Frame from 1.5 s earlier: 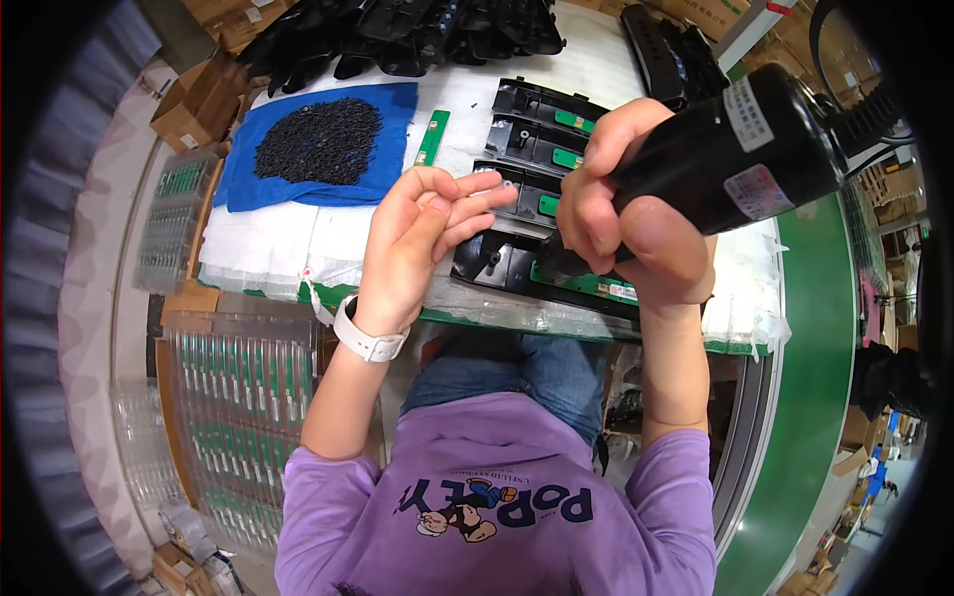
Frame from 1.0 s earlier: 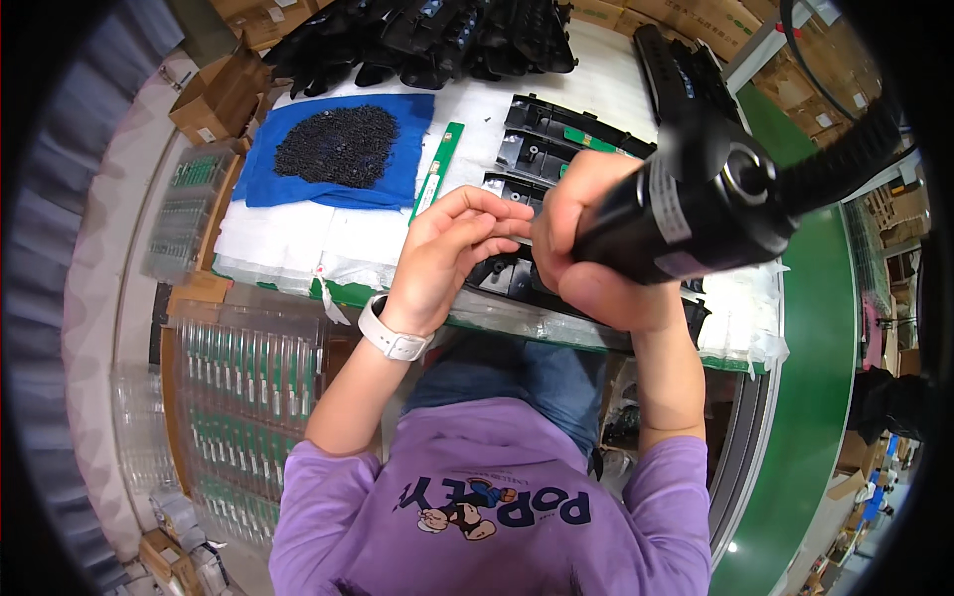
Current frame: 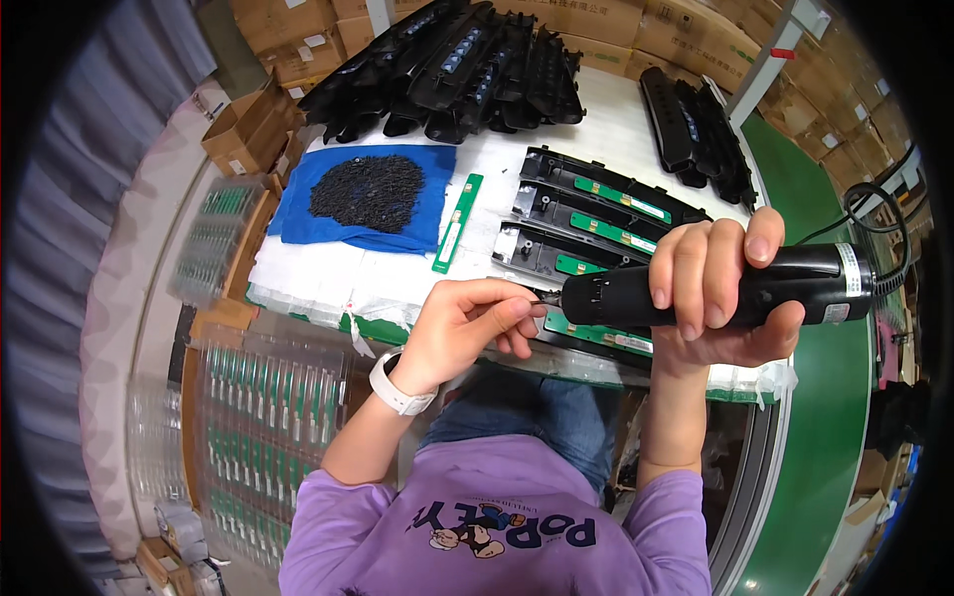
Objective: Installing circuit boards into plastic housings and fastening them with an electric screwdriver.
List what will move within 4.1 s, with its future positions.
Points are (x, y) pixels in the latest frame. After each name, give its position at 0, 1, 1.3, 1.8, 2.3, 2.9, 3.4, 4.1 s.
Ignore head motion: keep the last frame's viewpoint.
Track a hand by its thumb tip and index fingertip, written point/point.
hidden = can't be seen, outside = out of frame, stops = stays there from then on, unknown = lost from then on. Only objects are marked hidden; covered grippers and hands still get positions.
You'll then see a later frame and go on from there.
black electric screwdriver: (715, 289) (789, 323) (793, 322) (709, 338) hidden hidden (764, 311) (764, 311)
set of black housings with circuit boards: (604, 246) (604, 246) (604, 246) (604, 246) (604, 246) (604, 246) (608, 254) (632, 316)
left hand: (524, 302)/(536, 314) (577, 388)/(583, 327) (576, 384)/(580, 334) (574, 352)/(578, 324) (570, 353)/(579, 335) (566, 430)/(592, 366) (608, 336)/(622, 352) (613, 325)/(625, 334)
right hand: (810, 332)/(766, 247) (804, 338)/(770, 279) (797, 334)/(768, 278) (766, 250)/(722, 244) unknown

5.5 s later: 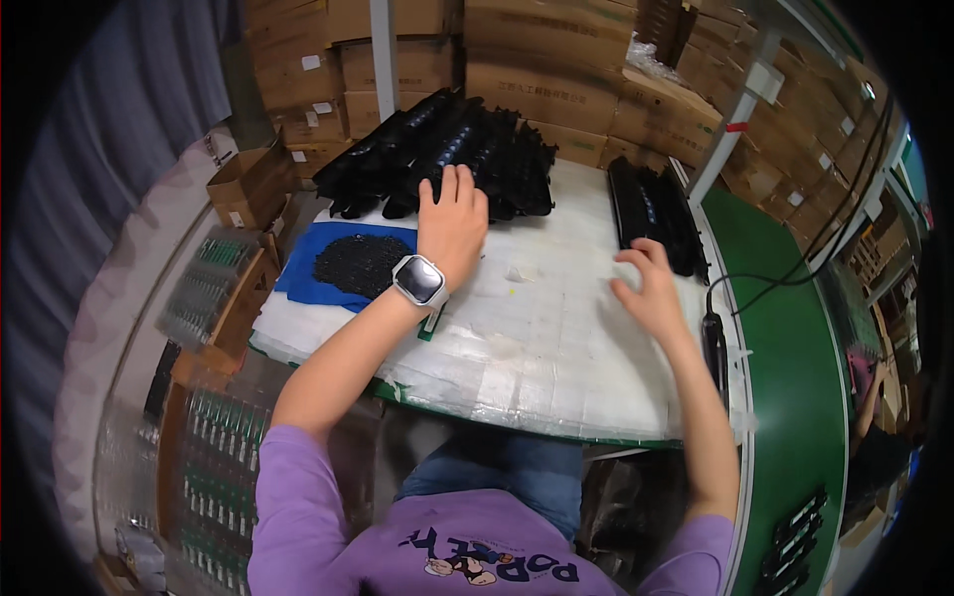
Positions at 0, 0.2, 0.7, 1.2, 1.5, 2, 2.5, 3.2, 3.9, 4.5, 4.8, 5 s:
black plastic housing: (484, 161) (478, 157) (504, 163) (575, 343) (577, 345) (561, 378) stops
black plastic housing: (452, 149) (448, 150) (482, 139) (582, 307) (574, 302) (565, 340) stops
black plastic housing: hidden hidden hidden hidden hidden hidden (442, 119) (449, 78) (555, 292) (547, 306) (568, 304) (572, 309)
black plastic housing: hidden hidden hidden hidden hidden hidden (421, 110) (428, 65) (568, 266) (551, 281) (573, 281) (569, 283)
left hand: (480, 217)/(477, 193) (454, 210)/(455, 187) (465, 208)/(467, 197) (511, 353)/(513, 331) (510, 366)/(516, 344) (433, 138)/(421, 112) (422, 133)/(421, 118) (410, 99)/(417, 89) (523, 281)/(535, 258) (509, 245)/(499, 240) (521, 290)/(515, 268) (533, 309)/(531, 282)
right hand: (619, 284)/(625, 262) (561, 269)/(563, 252) (581, 269)/(582, 255) (616, 328)/(615, 313) (602, 331)/(599, 319) (587, 353)/(584, 337) (587, 354)/(584, 336) (586, 355)/(583, 336) (595, 370)/(588, 350) (596, 294)/(598, 277) (485, 155)/(464, 145) (466, 126)/(445, 128)

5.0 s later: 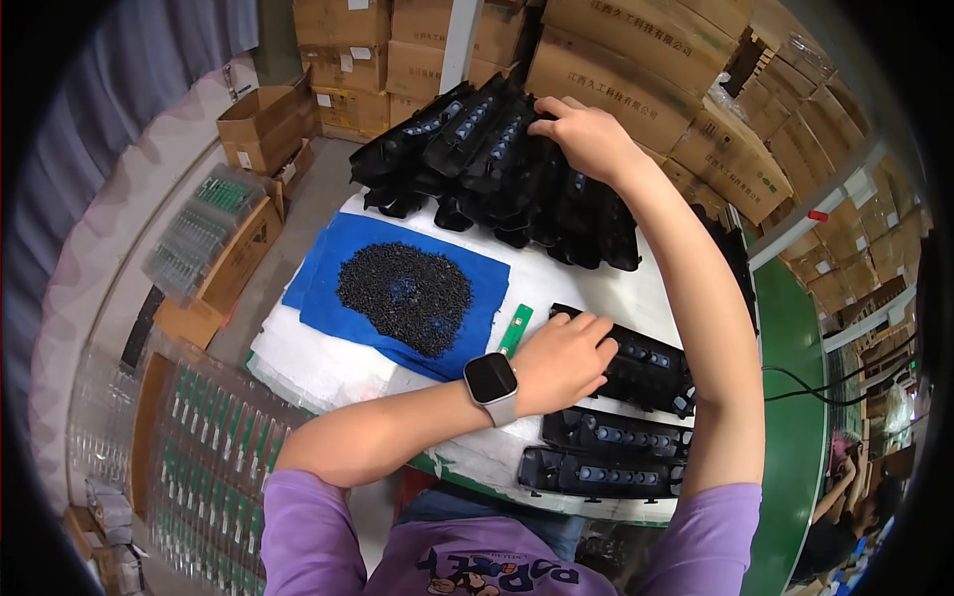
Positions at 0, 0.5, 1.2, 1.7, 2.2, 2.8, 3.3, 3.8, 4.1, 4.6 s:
black plastic housing: (634, 384) (636, 385) (611, 375) (611, 375) (611, 375) (611, 375) (627, 390) (627, 406) stops
black plastic housing: hidden hidden hidden hidden hidden hidden hidden (642, 216) (642, 216) (635, 195)
gray-blue button strip: hidden (530, 125) (576, 215) (642, 352) (618, 372) (621, 371) (623, 405) stops
left hand: (598, 381)/(604, 351) (597, 381)/(603, 356) (598, 255)/(580, 220) (630, 336)/(628, 326) (589, 371)/(601, 363) (591, 365)/(609, 355) (598, 366)/(616, 345) (604, 388)/(612, 365) (608, 229)/(603, 209) (596, 196)/(596, 206)
right hand: (564, 132)/(536, 125) (554, 130)/(541, 133) (586, 224)/(578, 201) (670, 359)/(667, 335) (649, 396)/(649, 382) (648, 392)/(653, 380) (671, 382)/(674, 359) (668, 406)/(667, 391) (661, 405)/(662, 391) (658, 407)/(659, 389)

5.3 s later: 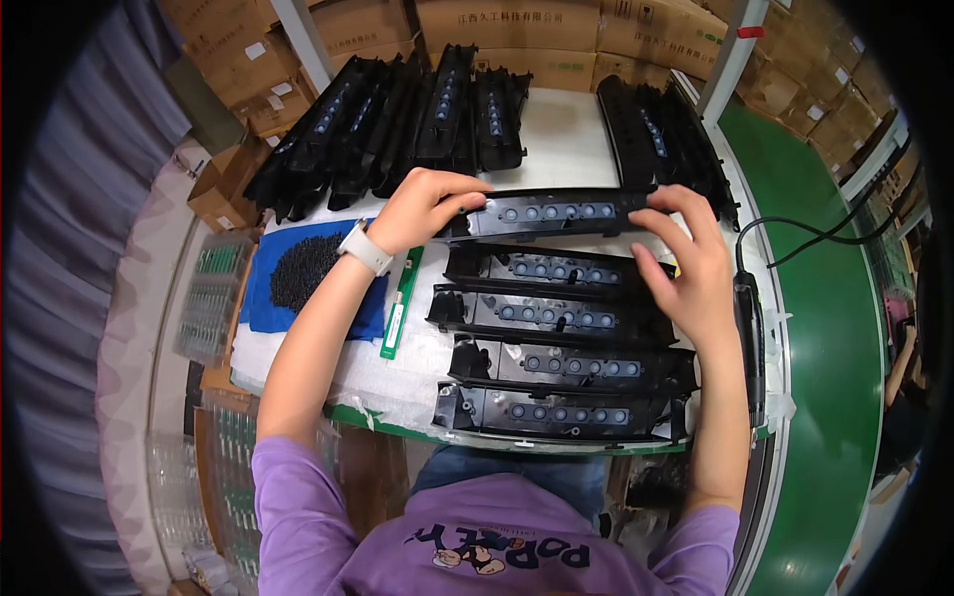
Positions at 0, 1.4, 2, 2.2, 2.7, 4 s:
black plastic housing: (549, 213) (558, 232) stops
green circuit board: (401, 302) (472, 309) (589, 206) (573, 230) (567, 238) hidden
left hand: (480, 197)/(484, 185) (421, 336)/(427, 319) (466, 283)/(464, 242) (450, 286)/(452, 259) (452, 296)/(456, 279) (338, 545)/(298, 536)
right hand: (645, 248)/(647, 221) (495, 279)/(485, 260) (620, 209)/(617, 206) (599, 224)/(596, 218) (598, 227)/(594, 223) (491, 461)/(476, 453)

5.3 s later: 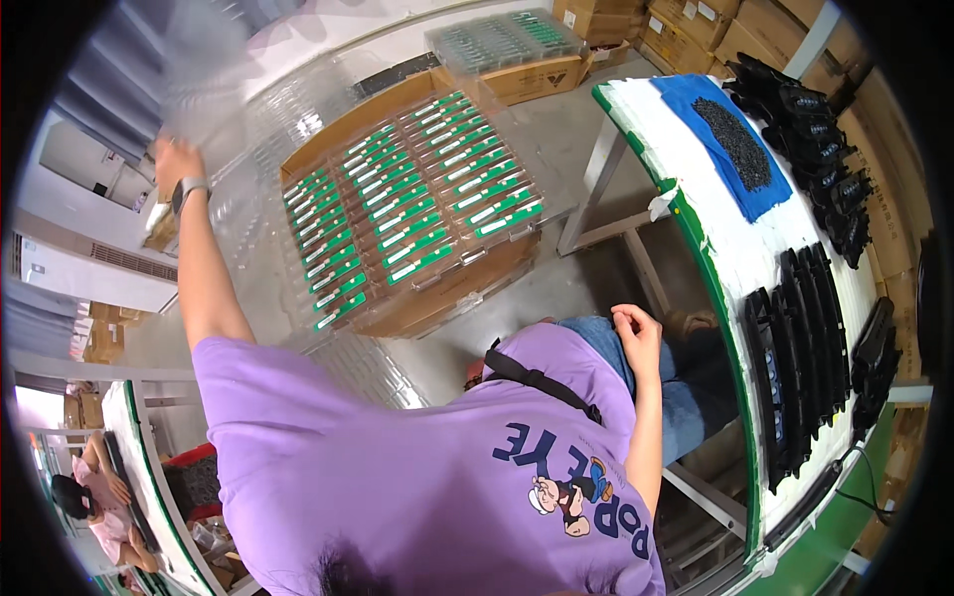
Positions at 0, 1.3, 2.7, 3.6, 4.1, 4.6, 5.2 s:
bunch of green circuit boards: hidden hidden (353, 275) (347, 303) (356, 289) (309, 264) (328, 249)
left hand: (183, 138)/(170, 137) (335, 283)/(318, 254) (348, 290)/(337, 280) (331, 315)/(332, 297) (349, 303)/(344, 281) (321, 276)/(306, 270) (321, 267)/(313, 256)
right hand: (619, 314)/(618, 310) (621, 314)/(618, 309) (611, 315)/(609, 309) (576, 307)/(573, 300) (597, 310)/(592, 305) stops

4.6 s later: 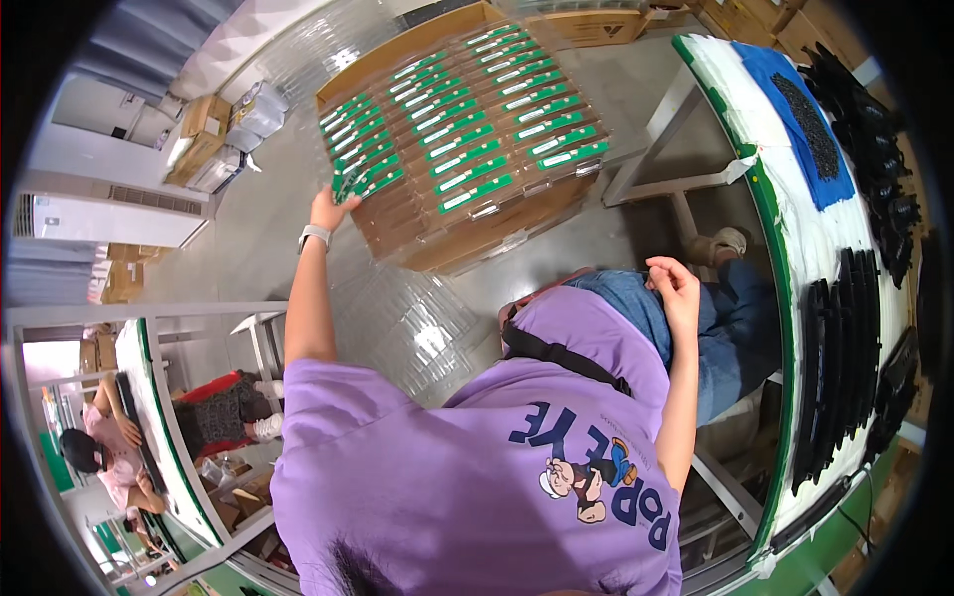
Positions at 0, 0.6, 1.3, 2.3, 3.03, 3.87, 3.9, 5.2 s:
bunch of green circuit boards: (346, 185) (368, 170) (355, 167) (762, 259) (888, 363) (889, 274) stops
green circuit board: hidden hidden hidden hidden (876, 381) (856, 340) (855, 340) hidden
left hand: (358, 198)/(342, 190) (358, 188)/(350, 177) (359, 178)/(348, 171) (724, 300)/(733, 272) (875, 380)/(869, 375) (895, 278)/(889, 289) (894, 279)/(888, 289) (890, 284)/(887, 304)
right hand: (653, 269)/(649, 262) (648, 269)/(644, 264) (636, 286)/(634, 280) (766, 313)/(783, 295) (871, 409)/(887, 404) (861, 368)/(863, 370) (861, 369)/(863, 371) (880, 330)/(895, 313)

